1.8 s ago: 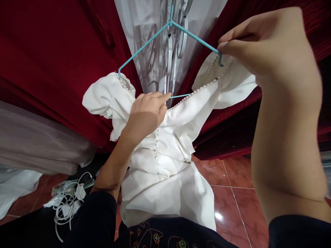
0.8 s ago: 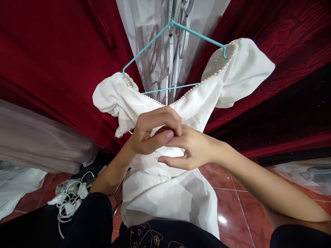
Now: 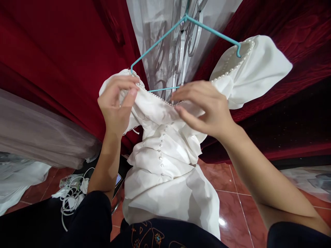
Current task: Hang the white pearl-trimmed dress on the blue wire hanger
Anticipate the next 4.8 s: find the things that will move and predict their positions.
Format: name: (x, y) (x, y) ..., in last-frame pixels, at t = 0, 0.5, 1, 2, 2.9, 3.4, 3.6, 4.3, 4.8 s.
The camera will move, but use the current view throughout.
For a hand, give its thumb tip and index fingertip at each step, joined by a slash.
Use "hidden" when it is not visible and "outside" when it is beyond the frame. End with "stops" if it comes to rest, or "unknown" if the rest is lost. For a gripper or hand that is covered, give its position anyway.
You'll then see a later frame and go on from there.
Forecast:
white pearl-trimmed dress: (168, 148) (169, 146) (169, 154) (168, 151) (166, 160) (167, 155) (168, 154) (173, 156) (168, 152)
blue wire hanger: (184, 55) (184, 56) (179, 58) (175, 59) (185, 59) (187, 59) (186, 58) stops
left hand: (142, 90)/(142, 91) (113, 73)/(119, 74) (139, 111)/(146, 114) (152, 104)/(166, 98) (119, 102)/(119, 104) (103, 76)/(104, 69) (103, 81)/(106, 76) (142, 58)/(140, 52) (177, 111)/(187, 89)
right hand: (177, 110)/(170, 104) (182, 92)/(177, 94) (179, 93)/(175, 93) (252, 56)/(244, 53) (199, 96)/(192, 94) (203, 95)/(196, 93) (202, 96)/(195, 93) (201, 95)/(194, 94) (229, 98)/(229, 84)

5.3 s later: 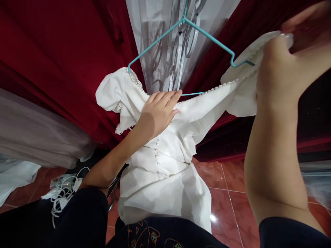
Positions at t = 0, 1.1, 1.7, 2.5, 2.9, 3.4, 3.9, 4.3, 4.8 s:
blue wire hanger: (182, 59) (180, 59) (178, 59) (178, 58) (180, 59) (177, 59) (172, 57) (171, 57) (170, 60)
left hand: (174, 107)/(182, 93) (168, 105)/(178, 93) (142, 82)/(134, 54) (109, 76)/(113, 72) (112, 94)/(112, 93) (131, 125)/(132, 125) (143, 91)/(154, 87) (144, 97)/(156, 95) (140, 98)/(154, 95)
right hand: (269, 32)/(263, 39) (230, 66)/(225, 71) (180, 101)/(176, 94) (180, 93)/(181, 95) (182, 93)/(183, 95) (179, 93)/(180, 96) (175, 103)/(171, 93) (220, 76)/(224, 63) (233, 98)/(228, 96)

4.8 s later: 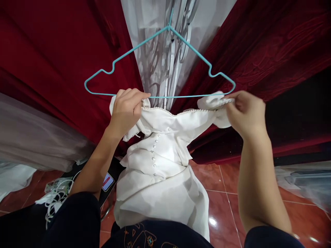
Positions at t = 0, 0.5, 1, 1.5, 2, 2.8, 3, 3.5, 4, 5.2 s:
white pearl-trimmed dress: (159, 153) (160, 159) (158, 160) (159, 158) (161, 156) (162, 152) (160, 153) (161, 153) (162, 151) (160, 154)
blue wire hanger: (164, 65) (175, 67) (175, 67) (176, 67) (175, 66) (169, 66) (170, 65) (167, 64) (172, 65) (172, 64)
left hand: (136, 101)/(150, 99) (145, 104)/(157, 101) (101, 106)/(97, 101) (113, 54)/(109, 48) (160, 103)/(174, 102) (153, 104)/(168, 102) (154, 103)/(168, 102) (125, 83)/(125, 59) (94, 84)/(97, 92) (138, 105)/(149, 101)
right hand: (226, 102)/(221, 99) (200, 103)/(189, 96) (203, 106)/(191, 100) (202, 107)/(190, 101) (200, 105)/(191, 100) (233, 46)/(246, 47) (199, 86)/(198, 86) (172, 109)/(168, 102) (178, 98)/(180, 100) (208, 87)/(226, 67)

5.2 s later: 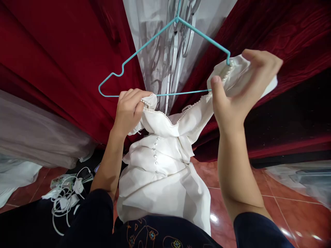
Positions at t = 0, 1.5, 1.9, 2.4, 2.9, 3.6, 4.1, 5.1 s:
white pearl-trimmed dress: (162, 152) (160, 160) (160, 160) (158, 155) (160, 157) (163, 154) (164, 148) (161, 152)
blue wire hanger: (175, 59) (181, 63) (183, 62) (182, 61) (182, 63) (175, 59) (178, 60) (178, 60)
left hand: (139, 102)/(151, 99) (144, 103)/(155, 98) (112, 104)/(107, 104) (110, 59)/(105, 61) (112, 39)/(112, 39) (160, 100)/(174, 99) (161, 100)/(178, 96) (164, 102)/(174, 100)
right hand: (213, 83)/(232, 61) (199, 95)/(192, 98) (200, 98)/(194, 100) (199, 96)/(193, 101) (199, 98)/(192, 101) (198, 103)/(189, 95) (282, 63)/(289, 53) (173, 106)/(171, 95)

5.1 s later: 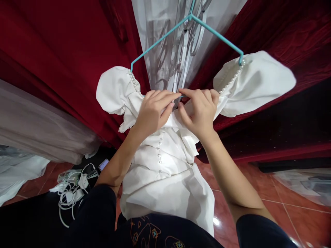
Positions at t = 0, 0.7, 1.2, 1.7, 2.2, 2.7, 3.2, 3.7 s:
white pearl-trimmed dress: (165, 150) (166, 148) (167, 154) (169, 148) (168, 148) (169, 155) (167, 157) (168, 152)
left hand: (170, 101)/(181, 98) (104, 77)/(110, 76) (146, 109)/(157, 110) (151, 99)/(161, 97) (146, 97)/(157, 97) (151, 99)/(162, 96) (122, 101)/(119, 102) (114, 36)/(112, 38)
right hand: (180, 104)/(177, 93) (181, 93)/(180, 95) (178, 92)/(178, 95) (226, 74)/(240, 51) (283, 72)/(283, 69) (207, 93)/(201, 94) (204, 90)/(201, 91) (202, 91)/(201, 93)

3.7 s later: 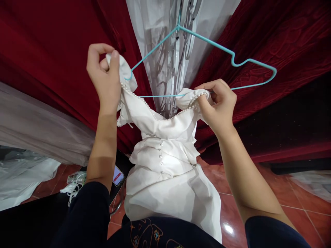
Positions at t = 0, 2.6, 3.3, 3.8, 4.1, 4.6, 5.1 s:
white pearl-trimmed dress: (167, 153) (166, 150) (167, 151) (166, 151) (167, 151) (164, 145) (165, 146)
left hand: (112, 51)/(111, 51) (162, 100)/(171, 101) (165, 103)/(173, 107) (166, 104)/(173, 107) (158, 93)/(164, 83) (104, 83)/(106, 74) (105, 96)/(107, 91)
right hand: (197, 93)/(196, 94) (214, 69)/(215, 68) (184, 105)/(180, 105) (179, 104)/(180, 105) (178, 100)/(178, 100) (180, 98)/(181, 99) (181, 98)/(182, 99)

